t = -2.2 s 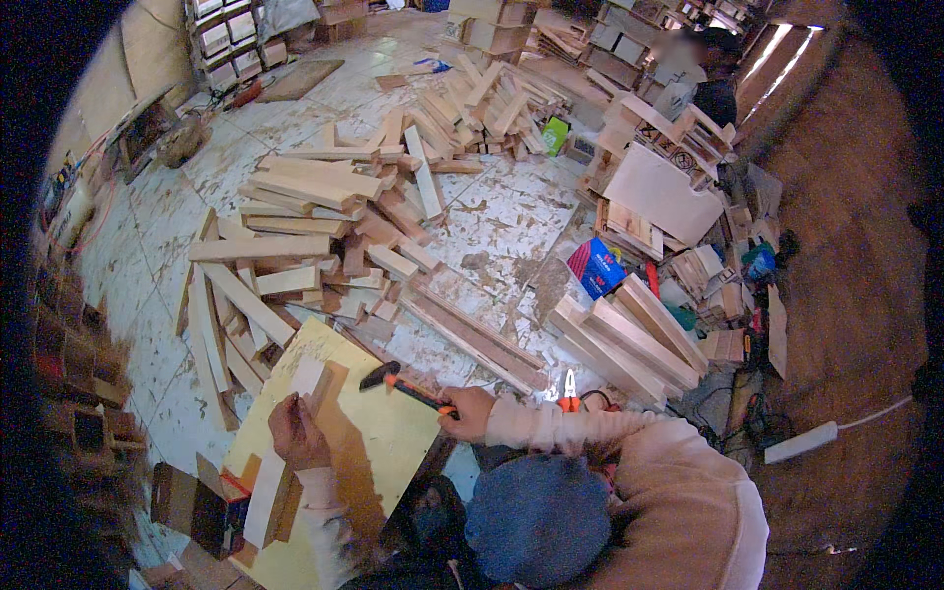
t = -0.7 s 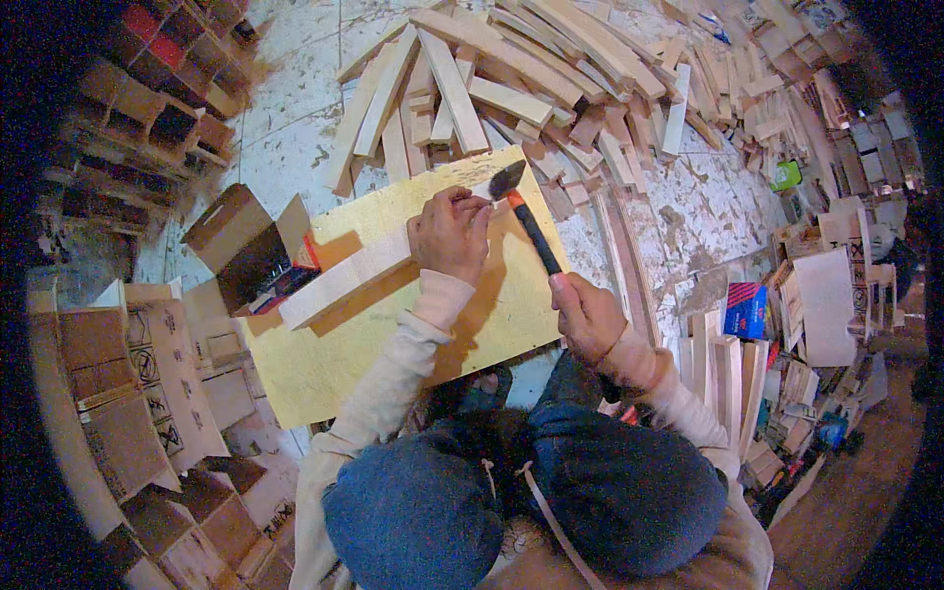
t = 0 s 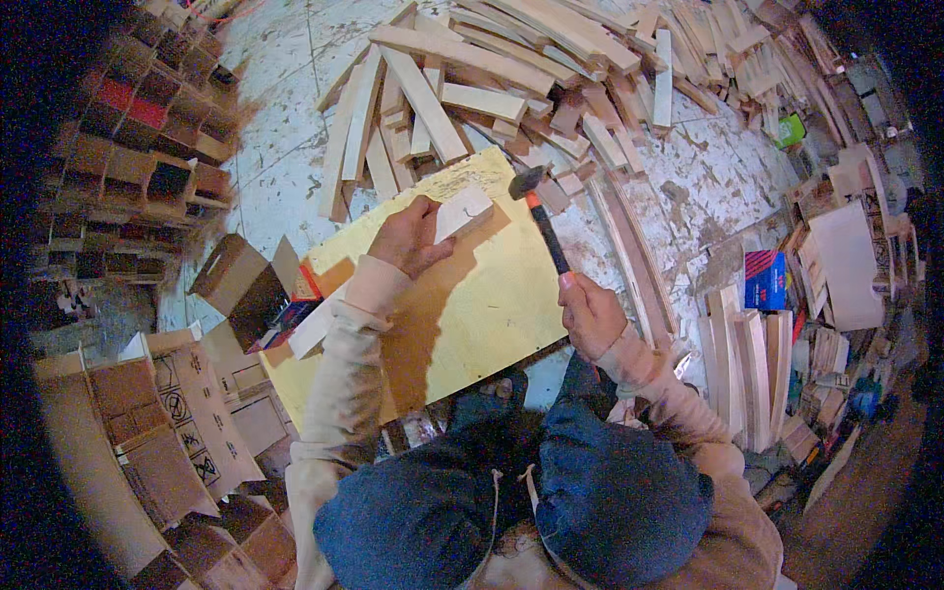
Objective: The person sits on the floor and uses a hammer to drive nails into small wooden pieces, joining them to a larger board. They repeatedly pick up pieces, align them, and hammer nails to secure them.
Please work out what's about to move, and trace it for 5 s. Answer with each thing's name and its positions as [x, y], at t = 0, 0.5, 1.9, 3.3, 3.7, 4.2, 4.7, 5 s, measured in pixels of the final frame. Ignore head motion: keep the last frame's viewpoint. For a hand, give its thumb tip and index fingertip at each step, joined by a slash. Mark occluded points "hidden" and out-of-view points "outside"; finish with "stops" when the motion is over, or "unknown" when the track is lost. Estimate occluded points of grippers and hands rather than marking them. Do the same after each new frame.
hammer with orange and black handle: [552, 246] [571, 271] [588, 200] [565, 312] [565, 311] [498, 297] [409, 302] [416, 314]
long pale wooden piece: [386, 270] [392, 264] [384, 276] [420, 233] [420, 233] [420, 233] [422, 231] [427, 226]
small metal nail: hidden hidden hidden hidden hidden [318, 318] [353, 299] [357, 300]
left hand: [455, 244]/[436, 210] [451, 238]/[432, 206] [460, 232]/[439, 215] [267, 303]/[261, 296] [278, 303]/[272, 299] [331, 315]/[320, 303] [361, 307]/[352, 297] [366, 310]/[345, 297]
right hand: [562, 278]/[561, 306] [581, 258]/[569, 289] [592, 240]/[592, 253] [573, 354]/[578, 339] [574, 343]/[580, 346] [524, 334]/[536, 335] [442, 348]/[460, 346] [452, 342]/[476, 342]

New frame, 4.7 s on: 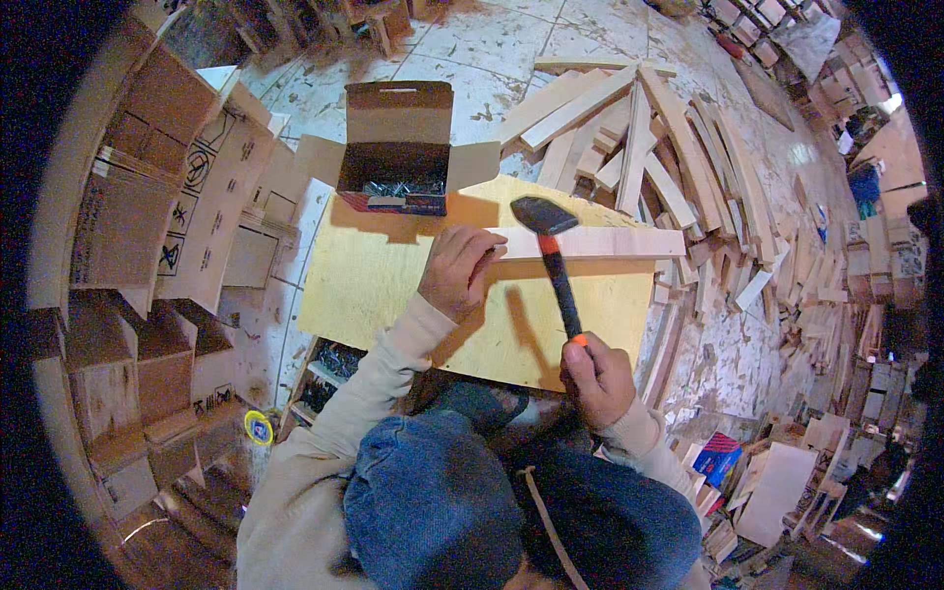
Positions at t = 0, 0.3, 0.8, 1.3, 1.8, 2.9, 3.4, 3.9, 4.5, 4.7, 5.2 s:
hammer with orange and black handle: [563, 295] [544, 304] [581, 323] [628, 312] [564, 323] hidden [605, 392] stops
long pale wooden piece: [578, 243] [582, 243] [598, 245] [597, 245] [601, 241] [633, 322] [704, 497] [680, 508] [680, 502] [674, 502] [672, 503]
small metal nail: [497, 245] [495, 248] [527, 262] [527, 262] hidden hidden hidden hidden hidden hidden hidden
left hand: [489, 255]/[494, 241] [484, 259]/[483, 234] [502, 280]/[498, 237] [507, 277]/[501, 237] [501, 275]/[497, 235] [538, 272]/[541, 222] [545, 281]/[559, 256] [540, 290]/[547, 269] [528, 285]/[536, 264] [528, 287]/[537, 268] [518, 280]/[526, 265]
right hand: [565, 351]/[562, 356] [560, 349]/[562, 360] [582, 361]/[576, 385] [578, 376]/[577, 388] [577, 354]/[571, 377] [630, 372]/[663, 358] [682, 512]/[708, 511] [657, 510]/[674, 509] [674, 509]/[696, 508] [666, 515]/[688, 509] [675, 518]/[683, 511]

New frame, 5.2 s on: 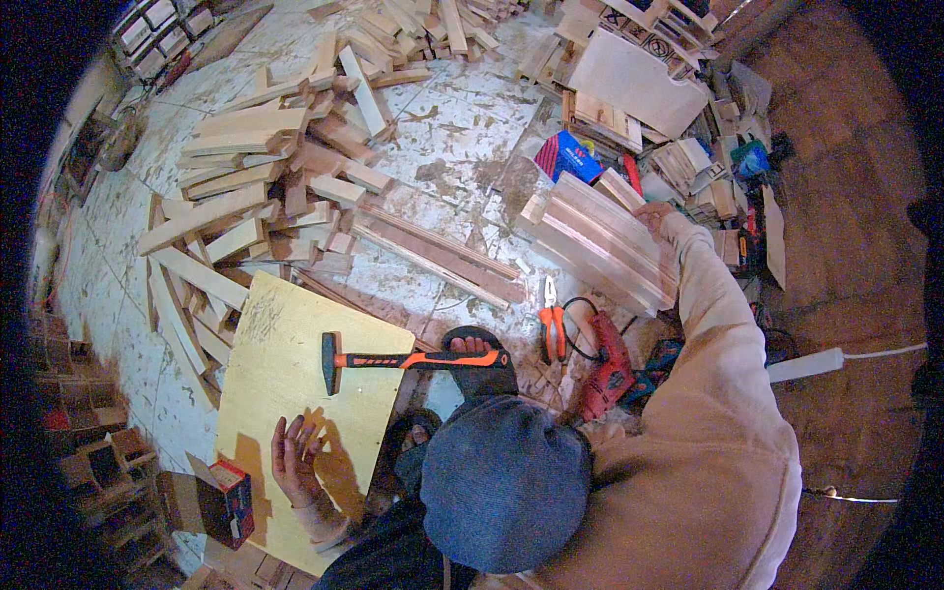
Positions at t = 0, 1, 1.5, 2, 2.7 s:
long pale wooden piece: [615, 224] [615, 224] [609, 213] [601, 211] [628, 235]
right hand: [635, 216]/[630, 204] [621, 208]/[631, 194] [608, 222]/[615, 194] [585, 210]/[593, 185] [599, 261]/[608, 227]

